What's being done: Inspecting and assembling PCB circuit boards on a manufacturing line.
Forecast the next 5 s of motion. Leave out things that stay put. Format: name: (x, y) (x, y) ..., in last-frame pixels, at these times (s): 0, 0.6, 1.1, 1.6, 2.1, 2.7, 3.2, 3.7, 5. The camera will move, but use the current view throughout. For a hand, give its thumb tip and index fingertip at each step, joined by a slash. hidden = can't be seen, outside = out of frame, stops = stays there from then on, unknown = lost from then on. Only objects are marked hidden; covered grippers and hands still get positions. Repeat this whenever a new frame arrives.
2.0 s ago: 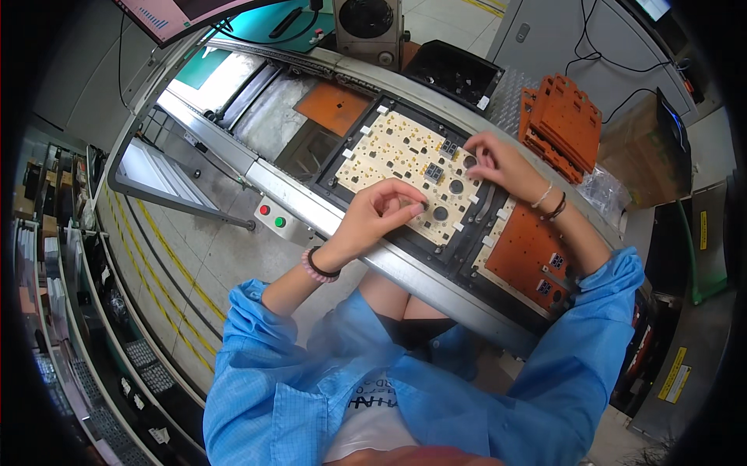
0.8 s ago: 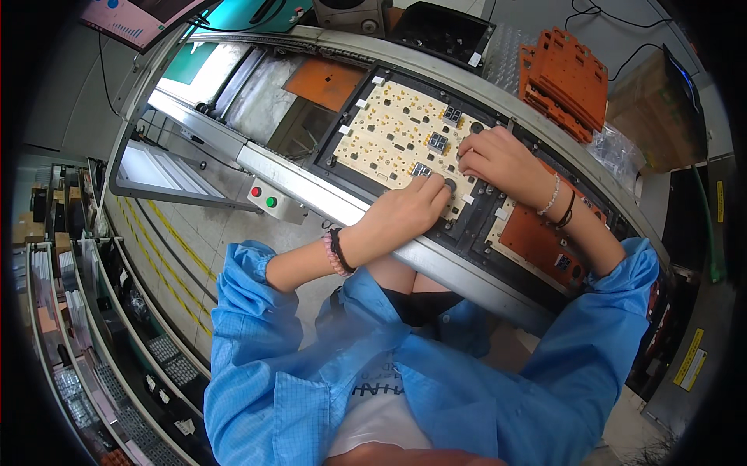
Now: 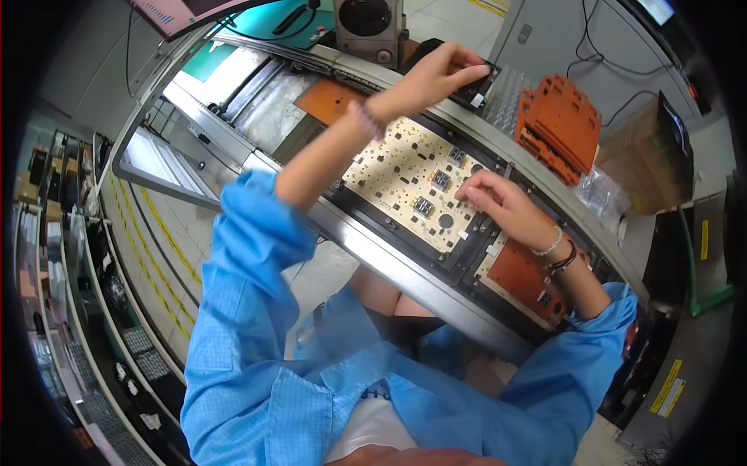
orange perforated cover plate: (565, 120) (565, 120) (565, 120) (565, 120) (565, 120) (565, 120) (531, 113) (504, 150) (452, 198)
left hand: (484, 73)/(477, 63) (392, 140)/(397, 114) (382, 167)/(384, 128) (362, 186)/(367, 150) (434, 249)/(438, 199) (435, 229)/(438, 190) (405, 184)/(393, 156) (434, 214)/(411, 151) (414, 234)/(414, 187)
right hand: (468, 194)/(462, 196) (514, 202)/(500, 184) (506, 226)/(486, 201) (498, 257)/(479, 225) (490, 205)/(464, 178) (490, 138)/(482, 141) (534, 92)/(546, 69) (568, 102)/(537, 83) (472, 213)/(487, 183)

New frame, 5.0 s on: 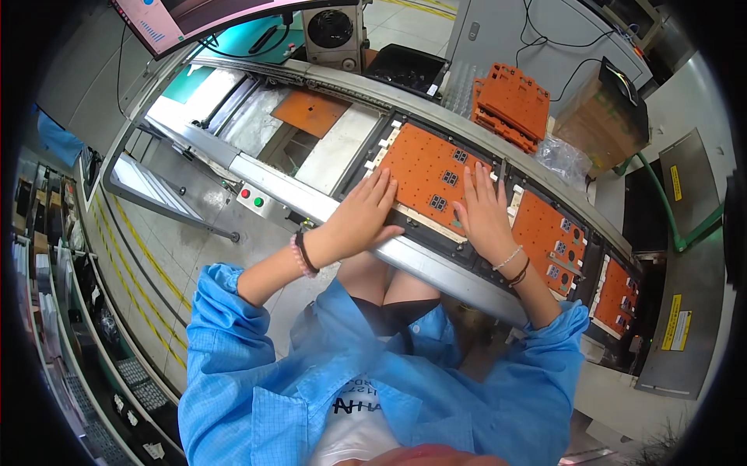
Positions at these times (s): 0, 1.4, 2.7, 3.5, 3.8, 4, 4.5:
left hand: (398, 228)/(394, 179) (329, 245)/(323, 234) (284, 289)/(288, 290) (198, 366)/(207, 361) (175, 364)/(183, 361) (149, 341)/(158, 342) (89, 272)/(92, 275)
right hand: (458, 203)/(470, 169) (472, 196)/(463, 189) (425, 139)/(425, 139) (170, 223)/(173, 222) (148, 262)/(155, 261) (120, 262)/(127, 263) (75, 233)/(79, 233)

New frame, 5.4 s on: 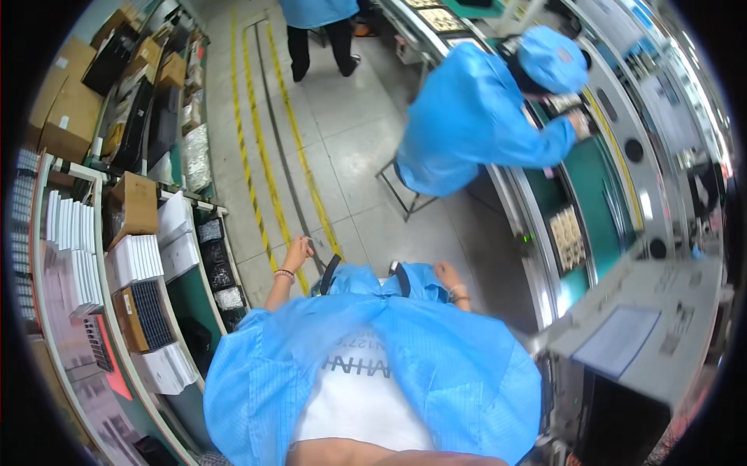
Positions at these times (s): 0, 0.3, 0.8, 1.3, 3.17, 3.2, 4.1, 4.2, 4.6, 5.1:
thin grounding cord with clip: (316, 255) (300, 183) (353, 91) (398, 64) (407, 58) (407, 57) (408, 63) (410, 62) (408, 59) (406, 56)
left hand: (305, 236)/(308, 238) (288, 175)/(294, 179) (352, 93)/(354, 97) (388, 50)/(392, 55) (403, 51)/(395, 53) (404, 51)/(395, 52) (404, 61)/(401, 65) stops
right hand: (434, 265)/(435, 262) (358, 142)/(354, 142) (351, 90)/(347, 95) (410, 76)/(412, 77) (411, 62)/(408, 64) (410, 63)/(408, 64) (412, 61)/(409, 62) stops

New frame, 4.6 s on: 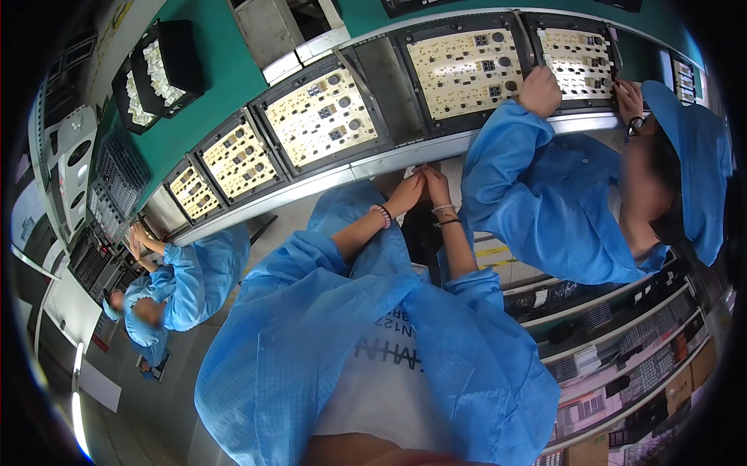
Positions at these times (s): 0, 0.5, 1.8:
left hand: (423, 177)/(424, 177) (423, 180)/(423, 177) (390, 193)/(384, 193)
right hand: (424, 167)/(413, 169) (423, 172)/(413, 176) (408, 173)/(409, 166)

